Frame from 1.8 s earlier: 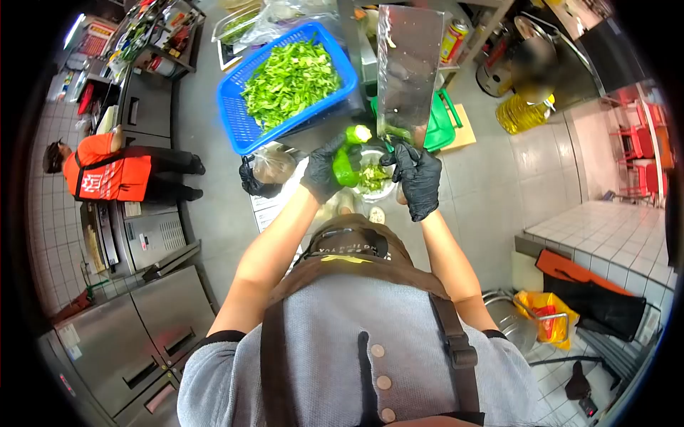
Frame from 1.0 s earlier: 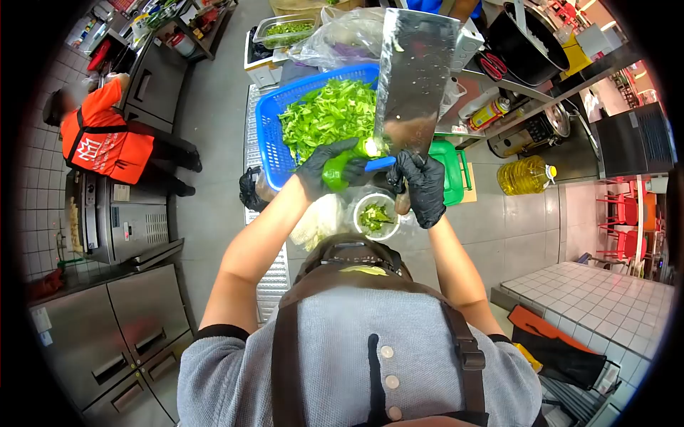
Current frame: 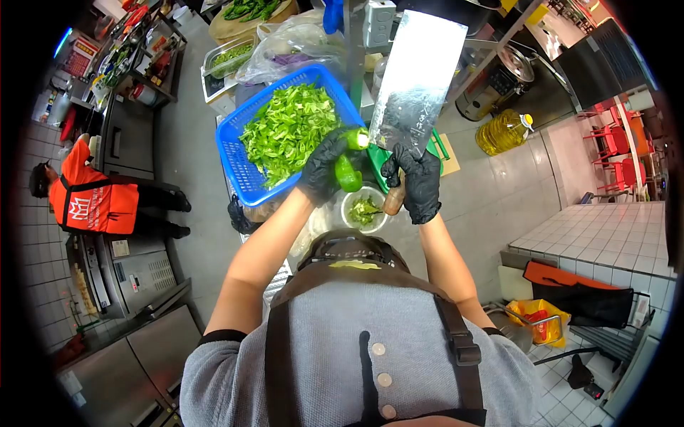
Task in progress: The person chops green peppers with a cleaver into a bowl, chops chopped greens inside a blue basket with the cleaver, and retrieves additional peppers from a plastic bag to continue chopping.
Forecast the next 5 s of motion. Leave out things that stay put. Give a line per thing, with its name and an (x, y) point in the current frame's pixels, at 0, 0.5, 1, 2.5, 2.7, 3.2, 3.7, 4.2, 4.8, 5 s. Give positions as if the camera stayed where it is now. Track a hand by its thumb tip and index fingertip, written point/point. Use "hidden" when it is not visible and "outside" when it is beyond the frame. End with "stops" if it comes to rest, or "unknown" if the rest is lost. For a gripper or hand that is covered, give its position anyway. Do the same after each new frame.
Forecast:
steel cleaver with wooden handle: (414, 96) (448, 136) (447, 136) (405, 158) (407, 153) (414, 162) (394, 181) (383, 195) (400, 158) (355, 155)
bunch of green peppers: (351, 158) (388, 175) (390, 178) (379, 190) (379, 186) (391, 194) (379, 215) (358, 216) (318, 206) (308, 199)
left hand: (343, 140)/(359, 134) (387, 170)/(386, 147) (395, 196)/(393, 160) (377, 202)/(383, 181) (378, 198)/(385, 177) (389, 205)/(396, 188) (379, 222)/(383, 208) (363, 226)/(363, 210) (307, 203)/(308, 188) (296, 189)/(298, 175)
right hand: (396, 147)/(391, 152) (428, 171)/(422, 173) (418, 184)/(421, 175) (396, 192)/(395, 183) (398, 192)/(398, 180) (407, 201)/(406, 188) (393, 216)/(394, 209) (379, 224)/(381, 216) (390, 205)/(392, 198) (381, 204)/(382, 193)

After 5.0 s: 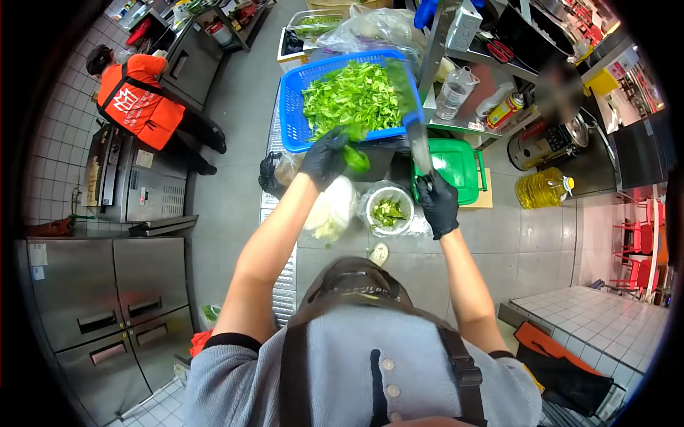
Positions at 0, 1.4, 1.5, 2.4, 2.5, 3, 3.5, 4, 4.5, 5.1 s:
steel cleaver with wooden handle: (411, 126) (318, 68) (319, 68) (339, 84) (338, 76) (353, 88) (352, 94) (338, 75) (333, 87) (334, 82)
bunch of green peppers: (354, 149) (325, 92) (327, 93) (329, 94) (336, 98) (338, 98) (327, 102) (343, 100) (337, 106) (330, 95)
left hand: (346, 136)/(353, 125) (315, 72)/(318, 70) (315, 75)/(318, 70) (327, 79)/(330, 74) (334, 85)/(335, 79) (334, 82)/(336, 77) (328, 89)/(335, 84) (338, 86)/(341, 82) (328, 87)/(335, 82) (327, 79)/(334, 78)
right hand: (420, 181)/(424, 170) (361, 100)/(358, 81) (365, 103)/(362, 85) (379, 127)/(381, 110) (373, 119)/(376, 103) (400, 129)/(394, 116) (402, 132)/(396, 125) (379, 113)/(377, 97) (381, 125)/(377, 103) (384, 130)/(377, 89)

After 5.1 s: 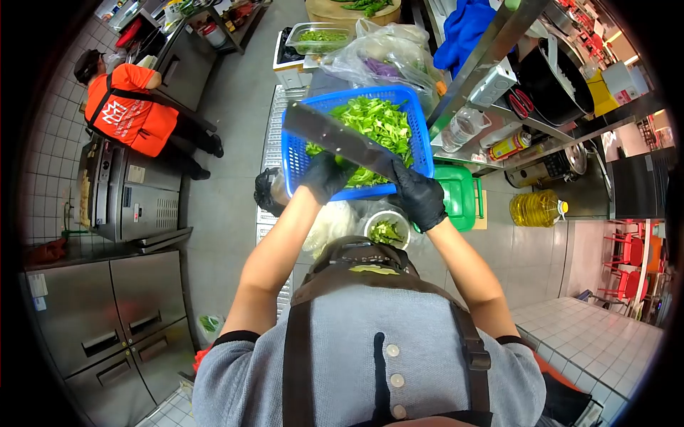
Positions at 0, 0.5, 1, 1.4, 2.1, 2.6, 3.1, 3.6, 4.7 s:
steel cleaver with wooden handle: (346, 143) (358, 150) (363, 139) (345, 139) (360, 140) (379, 148) (342, 151) (352, 142) (354, 150)
bunch of green peppers: (342, 159) (329, 162) (342, 151) (346, 162) (340, 154) (333, 153) (333, 148) (332, 145) hidden
left hand: (339, 140)/(347, 137) (326, 151)/(335, 149) (328, 142)/(341, 137) (340, 149)/(345, 146) (334, 150)/(336, 145) (336, 146)/(338, 136) (326, 141)/(329, 133) (326, 145)/(325, 139) (321, 151)/(322, 143)
right hand: (396, 198)/(395, 160) (400, 197)/(400, 169) (389, 185)/(387, 172) (385, 185)/(384, 168) (396, 196)/(399, 168) (409, 185)/(403, 173) (389, 196)/(389, 172) (389, 194)/(387, 173) (387, 197)/(387, 179)

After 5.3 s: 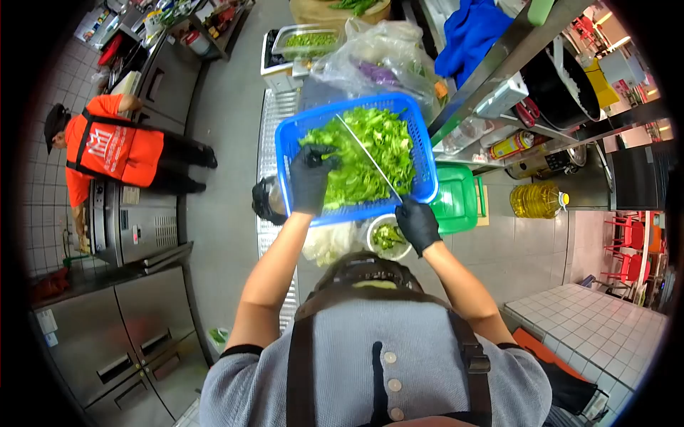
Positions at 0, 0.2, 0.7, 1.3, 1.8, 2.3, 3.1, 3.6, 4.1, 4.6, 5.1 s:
steel cleaver with wooden handle: (371, 160) (387, 151) (423, 172) (437, 180) (439, 184) (438, 184) (443, 190) (446, 178) (439, 186) (445, 239) (450, 263)
bunch of green peppers: hidden hidden hidden hidden hidden hidden hidden (367, 49) (391, 176) (434, 261) (442, 281)
left hand: (334, 161)/(329, 153) (342, 150)/(337, 131) (390, 90)/(396, 94) (387, 90)/(387, 90) (374, 94)/(377, 96) (404, 88)/(410, 88) (417, 93)/(421, 89) (366, 41)/(366, 38) (399, 187)/(399, 166) (438, 259)/(434, 248) (444, 284)/(441, 277)
right hand: (399, 209)/(400, 201) (408, 204)/(410, 195) (428, 228)/(425, 226) (436, 235)/(434, 232) (434, 238)/(433, 235) (435, 236)/(433, 234) (437, 243)/(436, 239) (440, 236)/(437, 236) (448, 254)/(451, 241) (457, 298)/(464, 286) (451, 312)/(453, 301)

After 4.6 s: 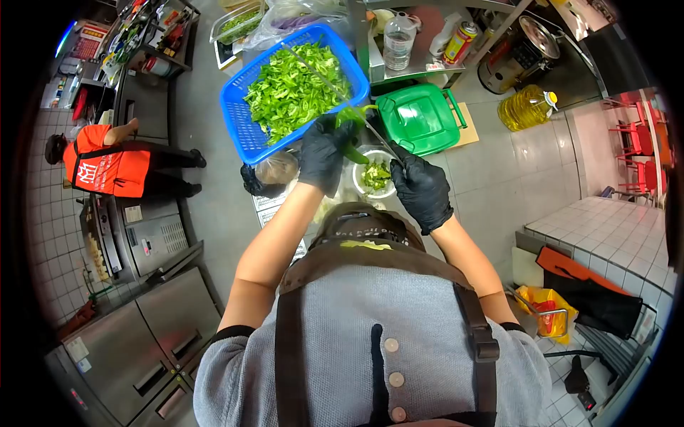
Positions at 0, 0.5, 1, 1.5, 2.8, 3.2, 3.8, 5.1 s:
steel cleaver with wooden handle: (342, 97) (388, 139) (379, 170) (408, 150) (291, 121) (259, 102) (254, 45) (330, 65)
bunch of green peppers: (352, 130) (381, 158) (383, 192) (376, 170) hidden (247, 106) (257, 93) (279, 107)
left hand: (352, 126)/(348, 118) (384, 161)/(379, 155) (389, 161)/(400, 162) (373, 161)/(384, 155) (288, 122)/(284, 113) (250, 105)/(248, 102) (265, 99)/(257, 89) (273, 106)/(275, 102)
right hand: (396, 166)/(393, 145) (414, 199)/(414, 186) (417, 208)/(417, 191) (424, 200)/(425, 190) (348, 151)/(342, 135) (305, 121)/(300, 110) (276, 86)/(277, 76) (354, 110)/(347, 89)

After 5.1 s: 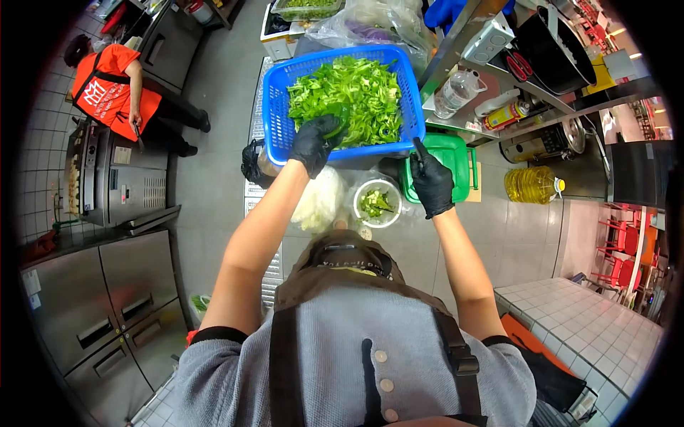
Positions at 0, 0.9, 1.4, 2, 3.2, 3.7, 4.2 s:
steel cleaver with wooden handle: (409, 107) (320, 111) (324, 107) (360, 98) (335, 94) (411, 104) (446, 162)
bunch of green peppers: (337, 123) hidden hidden (321, 109) hidden hidden hidden
left hand: (332, 119)/(333, 116) (319, 118)/(321, 109) (313, 112)/(318, 101) (318, 115)/(320, 108) (319, 101)/(320, 96) (373, 35)/(380, 34) (413, 45)/(413, 44)
right hand: (413, 161)/(417, 140) (382, 152)/(379, 132) (385, 144)/(381, 133) (391, 145)/(393, 128) (371, 141)/(370, 135) (411, 166)/(410, 167) (432, 199)/(428, 201)

